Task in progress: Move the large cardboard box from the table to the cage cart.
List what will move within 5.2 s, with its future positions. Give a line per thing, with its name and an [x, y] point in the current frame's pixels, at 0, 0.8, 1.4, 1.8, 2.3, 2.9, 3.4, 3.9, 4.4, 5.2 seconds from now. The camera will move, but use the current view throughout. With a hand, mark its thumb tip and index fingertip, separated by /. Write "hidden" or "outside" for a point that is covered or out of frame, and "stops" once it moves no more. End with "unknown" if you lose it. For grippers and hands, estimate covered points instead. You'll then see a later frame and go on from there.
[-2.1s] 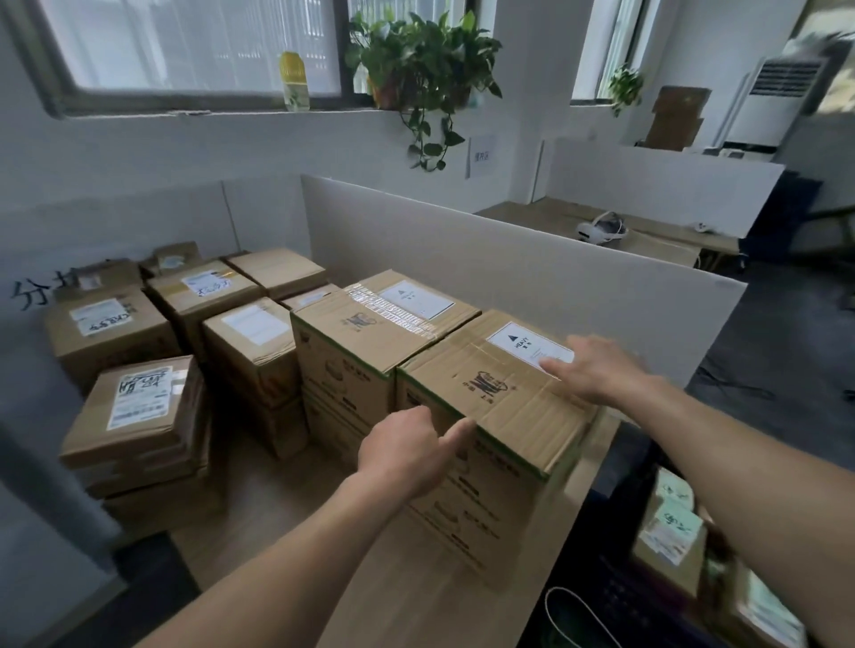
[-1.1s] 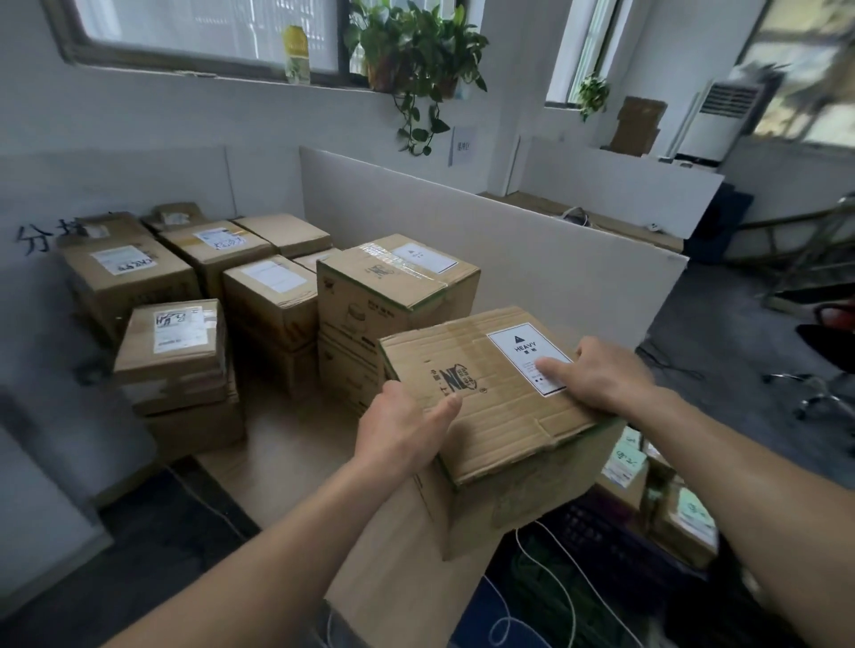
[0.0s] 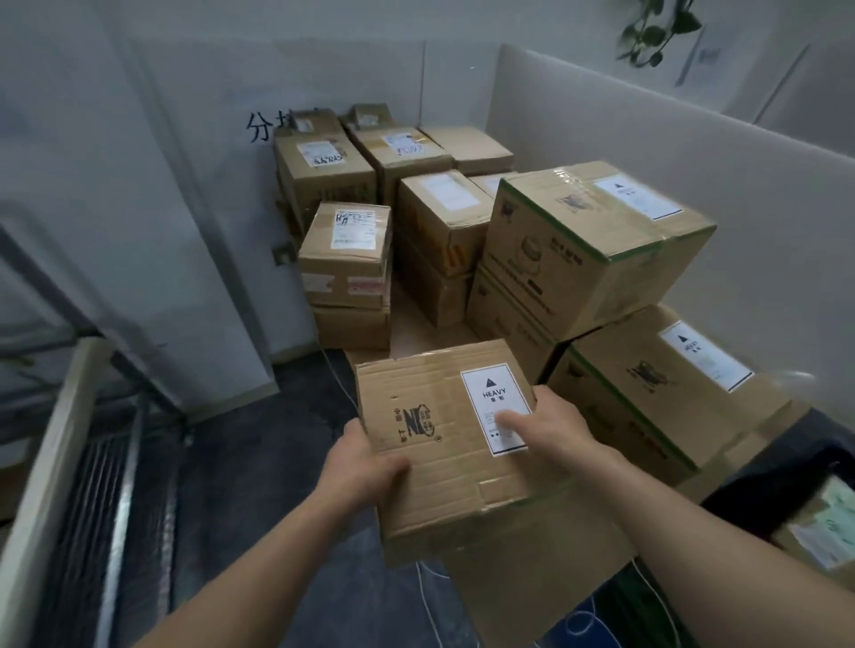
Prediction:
cardboard box with HEAVY label: [452, 444] [196, 457] outside outside outside outside outside outside outside outside
left hand: [407, 457]/[379, 429] [150, 484]/[94, 478] outside outside outside outside outside outside outside outside
right hand: [498, 415]/[520, 405] [252, 418]/[291, 386] outside outside outside outside outside outside outside outside

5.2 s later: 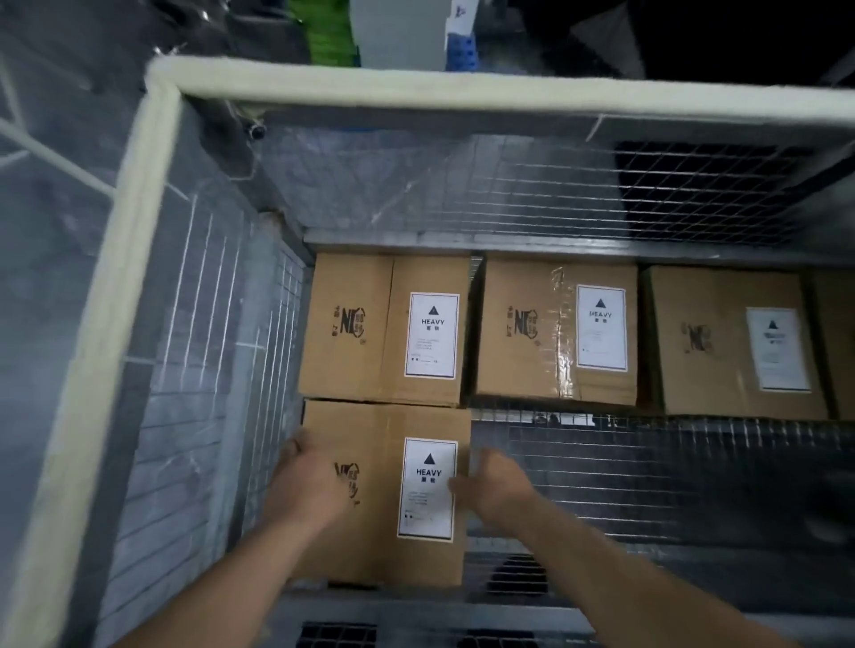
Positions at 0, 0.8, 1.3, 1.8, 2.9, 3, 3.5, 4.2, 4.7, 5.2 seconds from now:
cardboard box with HEAVY label: [381, 492] [454, 556] stops

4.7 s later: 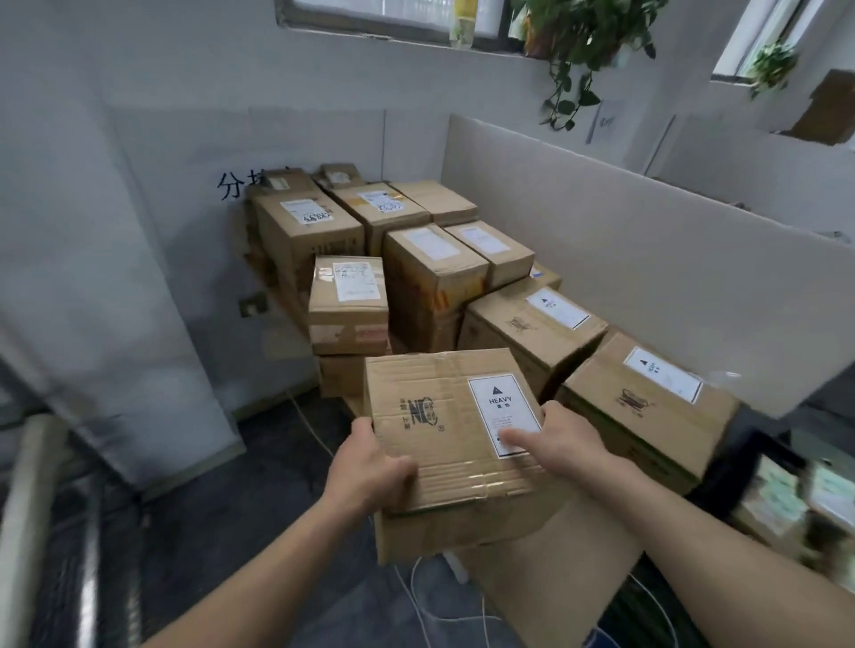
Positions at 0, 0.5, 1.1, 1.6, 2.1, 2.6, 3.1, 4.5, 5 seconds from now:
cardboard box with HEAVY label: [457, 444] [438, 473] [290, 518] [23, 608] outside outside outside outside outside
left hand: [412, 463]/[383, 429] [398, 489]/[364, 458] [231, 560]/[170, 552] outside outside outside outside outside outside
right hand: [497, 429]/[530, 424] [471, 467]/[492, 439] [322, 511]/[342, 459] outside/[33, 550] outside outside outside outside outside

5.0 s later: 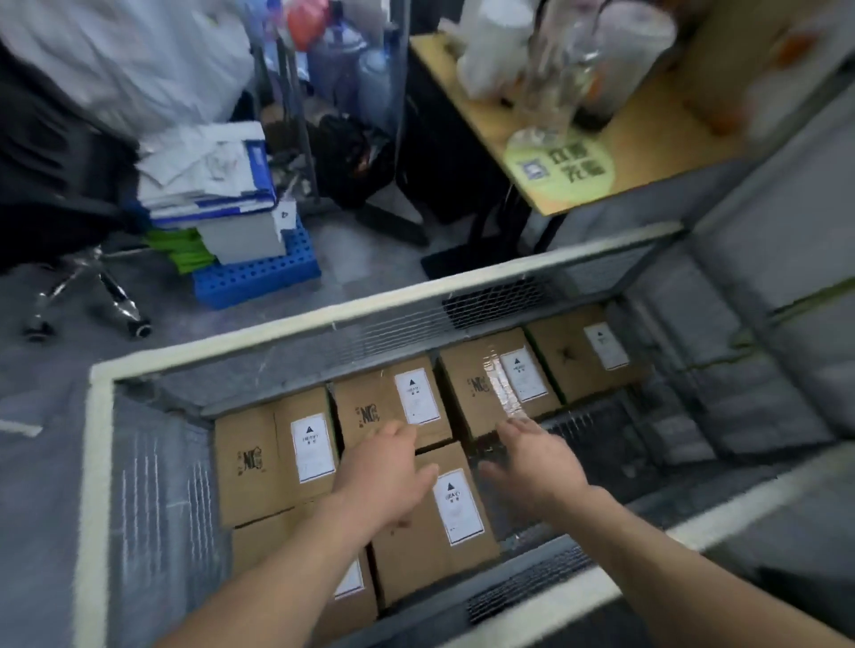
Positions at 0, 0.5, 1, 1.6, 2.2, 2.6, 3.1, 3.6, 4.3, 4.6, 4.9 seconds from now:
left hand: [437, 459]/[415, 423] [776, 434]/[720, 337] unknown
right hand: [478, 458]/[491, 436] [809, 443]/outside unknown

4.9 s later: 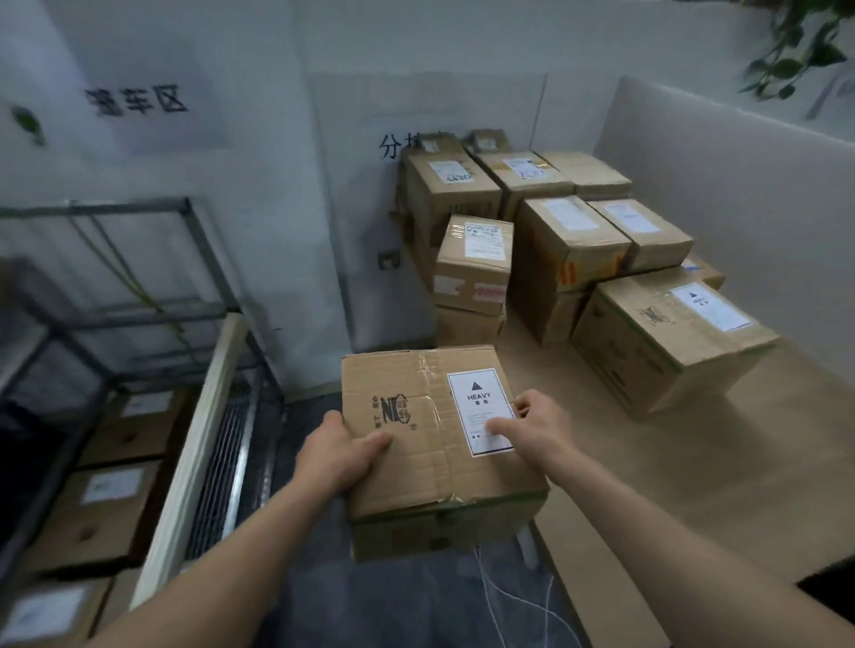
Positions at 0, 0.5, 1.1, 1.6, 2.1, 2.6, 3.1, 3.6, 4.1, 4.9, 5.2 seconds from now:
cardboard box with HEAVY label: [438, 445] [290, 425] [163, 400] [64, 378] [39, 414] [116, 459] [148, 474] [159, 490] [181, 509] [149, 479] [149, 479]
left hand: [390, 431]/[352, 429] [231, 435]/[175, 448] [100, 428]/[45, 452] [25, 412]/outside [32, 450]/outside [123, 493]/[94, 516] [151, 505]/[127, 523] [162, 528]/[142, 542] [188, 532]/[166, 562] [64, 414]/[23, 432] [42, 337]/outside
right hand: [485, 424]/[509, 416] [331, 398]/[343, 367] [190, 365]/[202, 336] [92, 348]/[107, 322] [66, 382]/[61, 362] [135, 433]/[121, 417] [164, 449]/[156, 441] [179, 455]/[169, 449] [206, 474]/[196, 470] [82, 401]/[83, 390] [58, 328]/[75, 321]

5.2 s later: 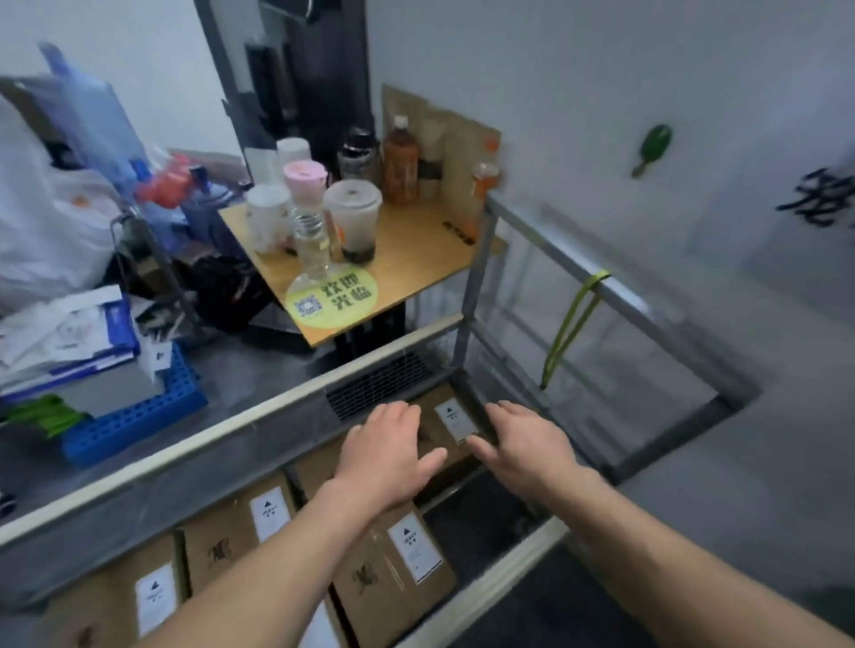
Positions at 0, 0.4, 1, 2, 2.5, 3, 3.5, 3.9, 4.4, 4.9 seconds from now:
left hand: [445, 442]/[416, 396] [554, 476]/[529, 408] outside unknown
right hand: [465, 434]/[486, 420] [583, 473]/[616, 465] outside unknown

